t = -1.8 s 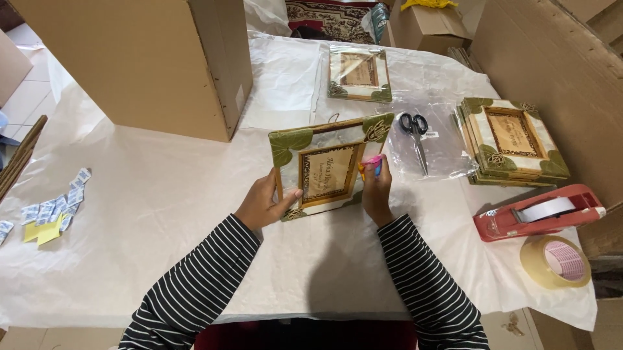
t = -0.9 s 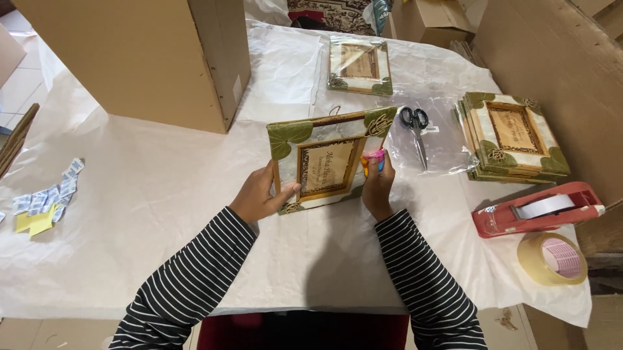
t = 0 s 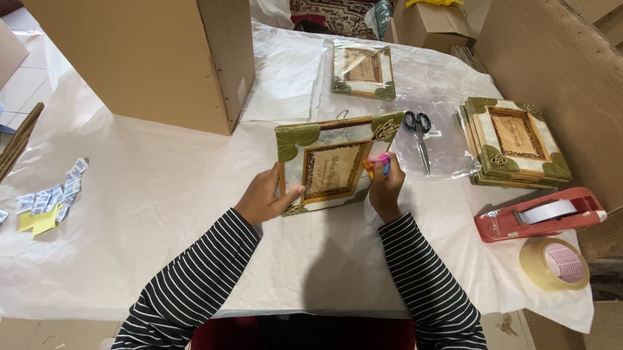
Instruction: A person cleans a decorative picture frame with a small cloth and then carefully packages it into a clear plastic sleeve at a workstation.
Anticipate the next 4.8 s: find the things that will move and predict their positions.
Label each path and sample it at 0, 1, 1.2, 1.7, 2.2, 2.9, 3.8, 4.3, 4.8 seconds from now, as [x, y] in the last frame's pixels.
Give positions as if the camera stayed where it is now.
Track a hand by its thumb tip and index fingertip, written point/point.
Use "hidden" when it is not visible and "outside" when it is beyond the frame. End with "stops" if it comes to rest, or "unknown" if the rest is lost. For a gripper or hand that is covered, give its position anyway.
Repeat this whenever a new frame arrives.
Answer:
small multicolored cloth: [378, 164] [389, 162] [374, 164] [388, 159] [389, 160] [384, 163] stops
left hand: [303, 189]/[299, 163] [304, 190]/[300, 164] [303, 189]/[299, 162] [303, 189]/[302, 163] [304, 191]/[302, 162] [302, 191]/[301, 164] [303, 192]/[302, 163] [305, 192]/[302, 160] [308, 195]/[307, 173]
right hand: [379, 158]/[375, 167] [392, 157]/[384, 158] [366, 160]/[376, 152] [387, 158]/[380, 157] [390, 156]/[384, 157] [380, 159]/[381, 153] [380, 157]/[376, 155] [378, 155]/[377, 153] [379, 156]/[376, 161]

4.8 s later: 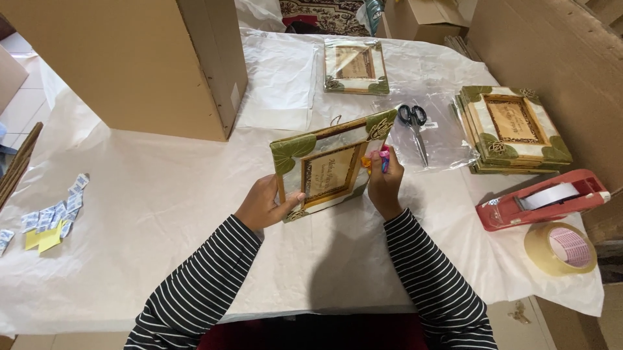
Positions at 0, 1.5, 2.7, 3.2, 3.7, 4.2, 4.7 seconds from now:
picture frame with green leaf corners: [330, 167] [324, 165] [315, 161] [313, 161] [315, 161] [313, 160] [320, 165]
small multicolored cloth: [377, 158] [364, 164] [358, 166] [359, 175] [361, 174] [358, 172] [365, 165]
right hand: [373, 151]/[371, 157] [357, 161]/[363, 153] [352, 168]/[355, 163] [348, 196]/[348, 170] [348, 192]/[350, 171] [335, 187]/[349, 166] [349, 163]/[362, 153]

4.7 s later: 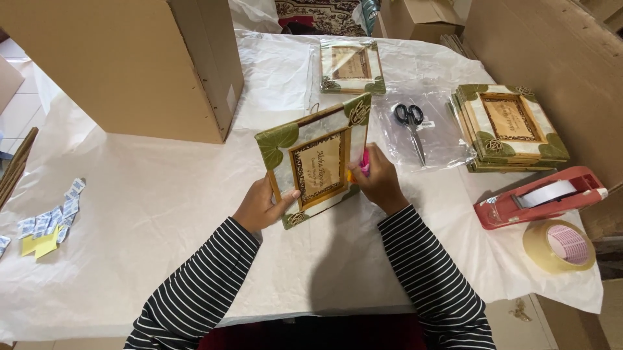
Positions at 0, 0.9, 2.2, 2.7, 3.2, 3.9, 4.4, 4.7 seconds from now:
small multicolored cloth: [362, 164] [294, 205] [292, 204] [288, 217] [290, 218] [294, 215] [293, 207] [293, 205]
left hand: [298, 192]/[297, 173] [292, 207]/[295, 181] [297, 212]/[296, 183] [292, 201]/[295, 181] [294, 200]/[296, 182] [300, 203]/[298, 181] [292, 187]/[295, 168] [281, 176]/[277, 149]
right hand: [347, 163]/[359, 152] [303, 225]/[303, 206] [302, 209]/[303, 207] [298, 220]/[294, 219] [297, 225]/[295, 226] [304, 225]/[305, 217] [303, 213]/[303, 211] [303, 213]/[303, 209]

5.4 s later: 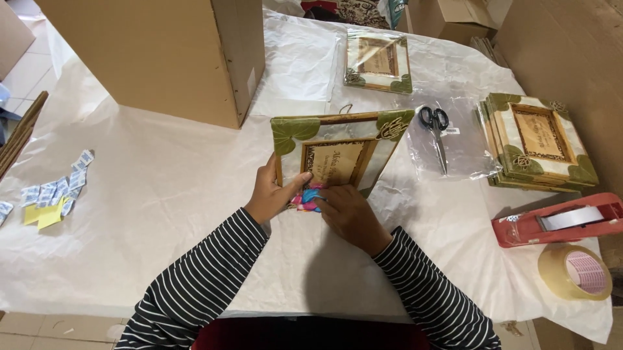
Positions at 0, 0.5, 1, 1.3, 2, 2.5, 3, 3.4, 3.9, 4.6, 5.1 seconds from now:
small multicolored cloth: [309, 198] [309, 202] [324, 202] [315, 199] [344, 172] [347, 169] [349, 164] [353, 159] [321, 169] [311, 197] [424, 158]
left hand: [312, 171]/[302, 148] [311, 175]/[301, 143] [314, 176]/[302, 149] [313, 177]/[301, 147] [315, 176]/[303, 149] [317, 178]/[306, 154] [315, 183]/[305, 149] [317, 187]/[309, 152] [317, 192]/[309, 165] [315, 184]/[305, 165] [317, 190]/[310, 161]
right hand: [321, 207]/[317, 203] [317, 212]/[315, 208] [335, 203]/[338, 200] [325, 203]/[320, 197] [352, 183]/[354, 172] [358, 175]/[358, 164] [359, 169]/[360, 163] [372, 161]/[370, 153] [326, 186]/[319, 176] [314, 208]/[304, 201] [429, 168]/[434, 148]

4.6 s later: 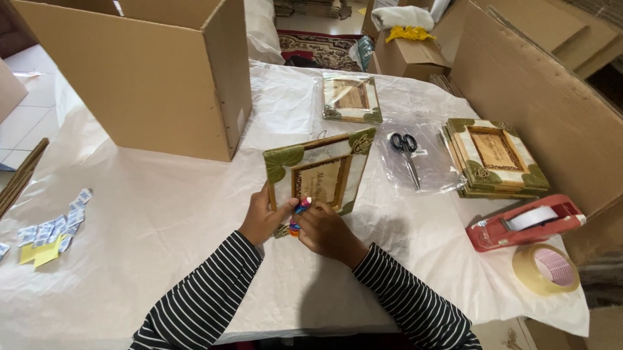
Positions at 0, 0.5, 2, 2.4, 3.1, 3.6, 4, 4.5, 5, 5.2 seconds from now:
picture frame with green leaf corners: [319, 183] [321, 186] [323, 189] [324, 192] [297, 169] [308, 175] [287, 163] [293, 166] stops
small multicolored cloth: [299, 214] [395, 170] [260, 177] [285, 156] [284, 250] [284, 251] [370, 180] [352, 182] stops
left hand: [301, 199]/[291, 184] [304, 205]/[296, 181] [295, 203]/[289, 196] [296, 203]/[291, 180] [272, 180]/[271, 179] [283, 175]/[283, 174] [254, 177]/[256, 176] [260, 174]/[261, 181] stops
right hand: [303, 224]/[293, 217] [399, 179]/[401, 162] [287, 177]/[276, 157] [290, 171]/[301, 161] [294, 259]/[288, 251] [289, 260]/[288, 253] [372, 192]/[368, 175] [356, 184]/[346, 189] [360, 183]/[356, 196] [355, 185]/[355, 197]

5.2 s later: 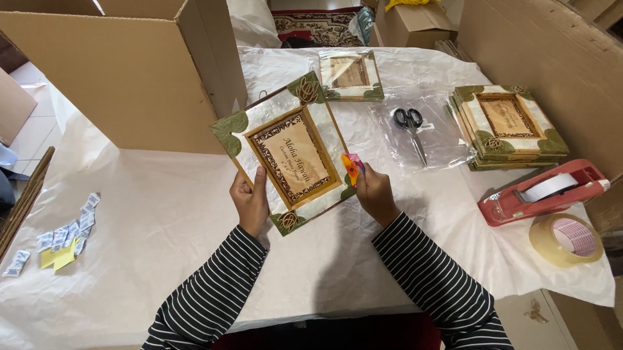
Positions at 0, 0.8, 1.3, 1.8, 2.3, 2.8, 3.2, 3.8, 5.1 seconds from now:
picture frame with green leaf corners: [291, 157] [301, 165] [315, 174] [313, 175] [306, 174] [297, 168] stops
small multicolored cloth: [352, 167] [352, 173] [359, 172] [361, 174] [389, 147] [453, 164] [473, 180] stops
left hand: [259, 166]/[261, 174] [266, 173]/[269, 192] [278, 177]/[284, 182] [273, 179]/[280, 184] [266, 179]/[271, 179] [260, 175]/[265, 184] stops
right hand: [357, 168]/[357, 181] [360, 167]/[358, 182] [366, 165]/[360, 180] [369, 169]/[367, 185] [397, 140]/[389, 146] [462, 157]/[472, 161] [421, 148]/[437, 143] [388, 156]/[408, 149] [409, 149]/[416, 149]

